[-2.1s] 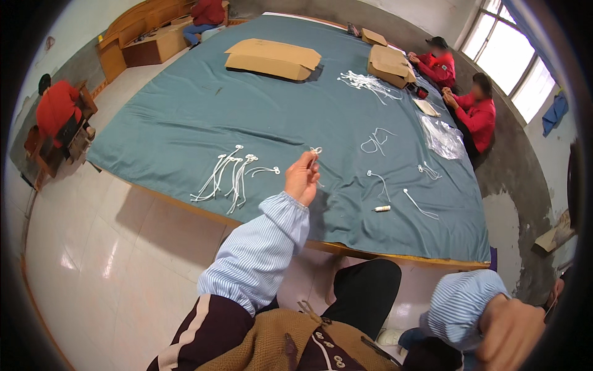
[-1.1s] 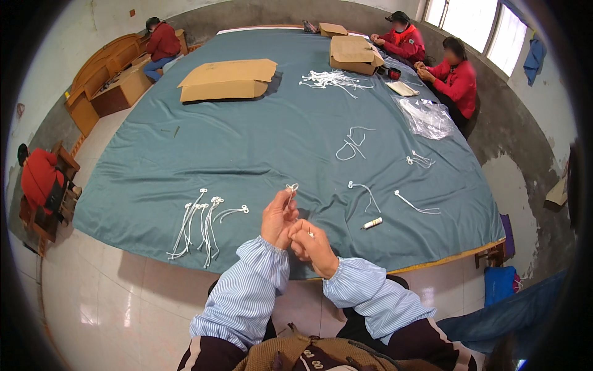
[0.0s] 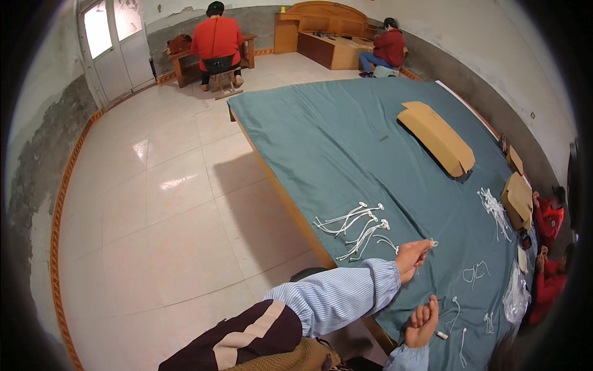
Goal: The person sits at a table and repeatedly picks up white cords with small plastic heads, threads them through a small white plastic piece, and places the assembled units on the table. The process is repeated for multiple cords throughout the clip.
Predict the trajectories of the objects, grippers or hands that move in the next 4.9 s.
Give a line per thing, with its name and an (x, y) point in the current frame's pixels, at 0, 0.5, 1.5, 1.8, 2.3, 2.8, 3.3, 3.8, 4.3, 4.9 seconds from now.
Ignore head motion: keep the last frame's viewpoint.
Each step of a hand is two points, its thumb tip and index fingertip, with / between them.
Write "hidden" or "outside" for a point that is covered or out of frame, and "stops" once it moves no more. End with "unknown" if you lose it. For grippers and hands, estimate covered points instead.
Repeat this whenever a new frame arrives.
white knotted cord: (433, 244) (429, 246) (432, 251) (428, 248) (425, 248) (424, 251) (426, 253) (429, 254) (431, 260) (450, 255)
awl with white wrapped handle: hidden hidden (421, 351) (516, 222) (517, 243) (446, 306) (441, 307) (439, 307) stops
left hand: (432, 243)/(431, 246) (427, 243)/(426, 244) (432, 248)/(433, 249) (425, 245)/(426, 246) (423, 246)/(422, 246) (423, 249)/(422, 249) (425, 251)/(424, 252) (427, 252)/(426, 253) (429, 259)/(428, 259) (447, 256)/(445, 255)
right hand: (435, 300)/(432, 294) (488, 271)/(487, 267) (429, 327)/(426, 315) (507, 220)/(510, 222) (513, 232)/(518, 230) (442, 296)/(445, 281) (439, 297)/(439, 282) (438, 297)/(439, 287) (436, 301)/(436, 291) (433, 286)/(436, 279)

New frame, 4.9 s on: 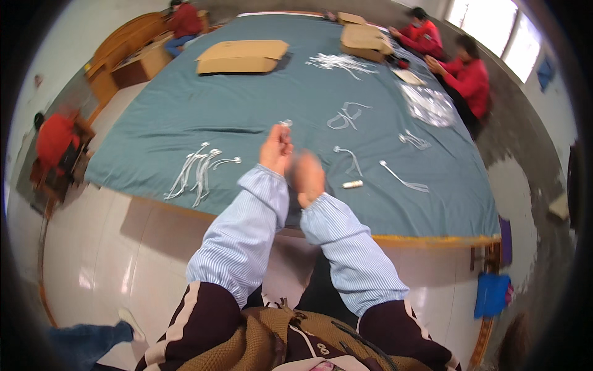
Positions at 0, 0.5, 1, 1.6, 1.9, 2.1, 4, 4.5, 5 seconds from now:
white knotted cord: (286, 124) (286, 125) (272, 119) (266, 118) (266, 120) (268, 122) (275, 135) (284, 160) (290, 160)
awl with white wrapped handle: (322, 171) (322, 170) (318, 162) (363, 162) (330, 136) (333, 101) hidden (310, 162) (314, 168)
left hand: (284, 126)/(283, 128) (281, 125)/(281, 126) (268, 122)/(269, 122) (263, 119)/(263, 121) (263, 122)/(264, 122) (266, 122)/(266, 123) (271, 136)/(274, 138) (279, 158)/(283, 160) (288, 163)/(290, 163)
right hand: (298, 158)/(304, 151) (305, 162)/(306, 155) (305, 155)/(304, 150) (360, 135)/(355, 131) (327, 107)/(316, 108) (311, 98)/(304, 96) unknown

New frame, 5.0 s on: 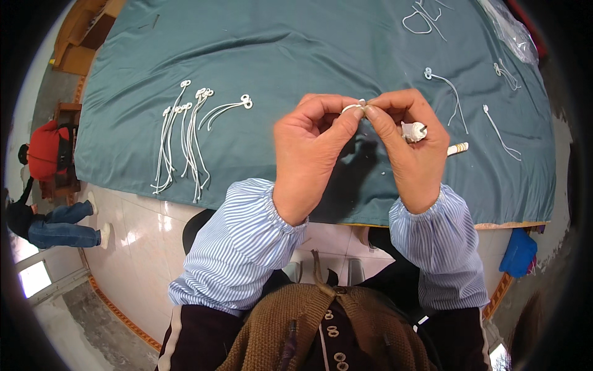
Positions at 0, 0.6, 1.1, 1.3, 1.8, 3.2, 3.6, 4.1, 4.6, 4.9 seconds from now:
white knotted cord: (360, 106) (360, 112) (363, 110) (365, 112) (369, 115) (378, 109) (380, 106) (382, 106) (379, 106) (375, 102)
awl with white wrapped handle: (414, 132) (416, 129) (421, 129) (424, 130) (427, 131) (426, 149) (426, 145) (426, 135) (421, 131) (425, 134)
left hand: (357, 113)/(358, 108) (352, 110)/(362, 115) (351, 107)/(370, 114) (352, 108)/(369, 114) (354, 109)/(366, 117) (363, 106)/(385, 113) (365, 104)/(380, 109) (371, 109)/(380, 111) (366, 107)/(380, 115) (360, 103)/(374, 110)
right hand: (374, 108)/(377, 106) (376, 107)/(370, 109) (377, 109)/(371, 107) (379, 109)/(374, 107) (382, 112)/(376, 107) (386, 122)/(390, 115) (385, 121)/(389, 113) (387, 119)/(388, 115) (383, 120)/(387, 117) (380, 115)/(382, 111)

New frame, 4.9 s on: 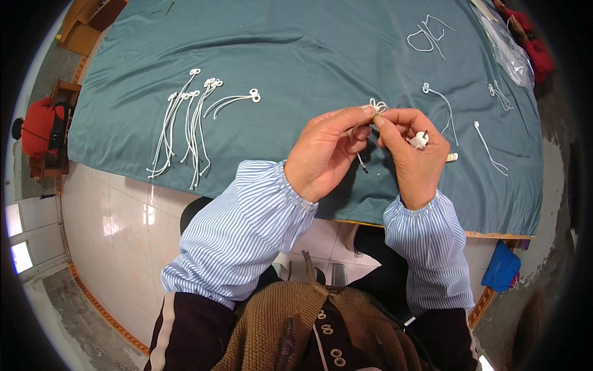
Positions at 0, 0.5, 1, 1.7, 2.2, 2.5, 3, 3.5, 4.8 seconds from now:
white knotted cord: (377, 108) (383, 108) (378, 110) (379, 120) stops
awl with white wrapped handle: (420, 140) (421, 134) (431, 143) (432, 135) (418, 142) (426, 134) (429, 134) (428, 131) (430, 145)
left hand: (364, 107)/(375, 114) (373, 109)/(381, 115) (368, 106)/(376, 118) (370, 115)/(374, 126) (372, 116)/(376, 125) (375, 117)/(378, 123) (375, 117)/(376, 122) (375, 117)/(377, 119) (375, 121)/(379, 127)
right hand: (381, 120)/(382, 116) (386, 120)/(387, 118) (396, 119)/(398, 110) (390, 124)/(390, 117) (395, 124)/(399, 119) (394, 123)/(395, 121) (396, 122)/(399, 123) (393, 122)/(394, 119) (391, 129)/(392, 121)

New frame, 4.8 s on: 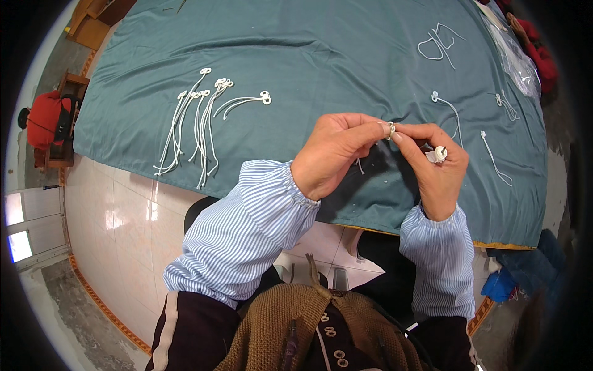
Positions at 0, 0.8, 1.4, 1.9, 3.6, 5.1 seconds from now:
right hand: (400, 137)/(400, 129) (404, 138)/(407, 134) (404, 145)/(408, 142) (408, 138)/(410, 131) stops

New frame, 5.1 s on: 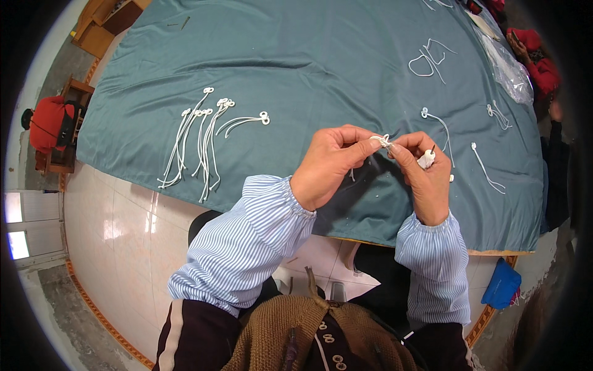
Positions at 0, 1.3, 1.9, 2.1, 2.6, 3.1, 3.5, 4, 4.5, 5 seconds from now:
white knotted cord: (384, 141) (369, 139) (352, 108) (355, 117) (336, 113) (347, 110) (357, 112) (350, 114) (353, 121) (360, 134)
awl with white wrapped handle: (427, 160) (414, 157) (420, 107) (408, 123) (380, 141) (391, 139) (397, 131) (393, 146) (406, 143) (411, 142)
left hand: (377, 141)/(381, 144) (362, 140)/(367, 141) (339, 109)/(350, 113) (341, 117)/(353, 119) (327, 117)/(337, 118) (336, 114)/(347, 112) (348, 120)/(353, 113) (334, 114)/(348, 113) (348, 124)/(353, 118) (353, 133)/(354, 127)
right hand: (395, 146)/(395, 146) (376, 146)/(380, 144) (365, 105)/(366, 104) (367, 114)/(365, 113) (351, 122)/(357, 116) (356, 123)/(364, 118) (362, 121)/(367, 120) (358, 130)/(367, 122) (369, 123)/(371, 114) (370, 138)/(372, 139)

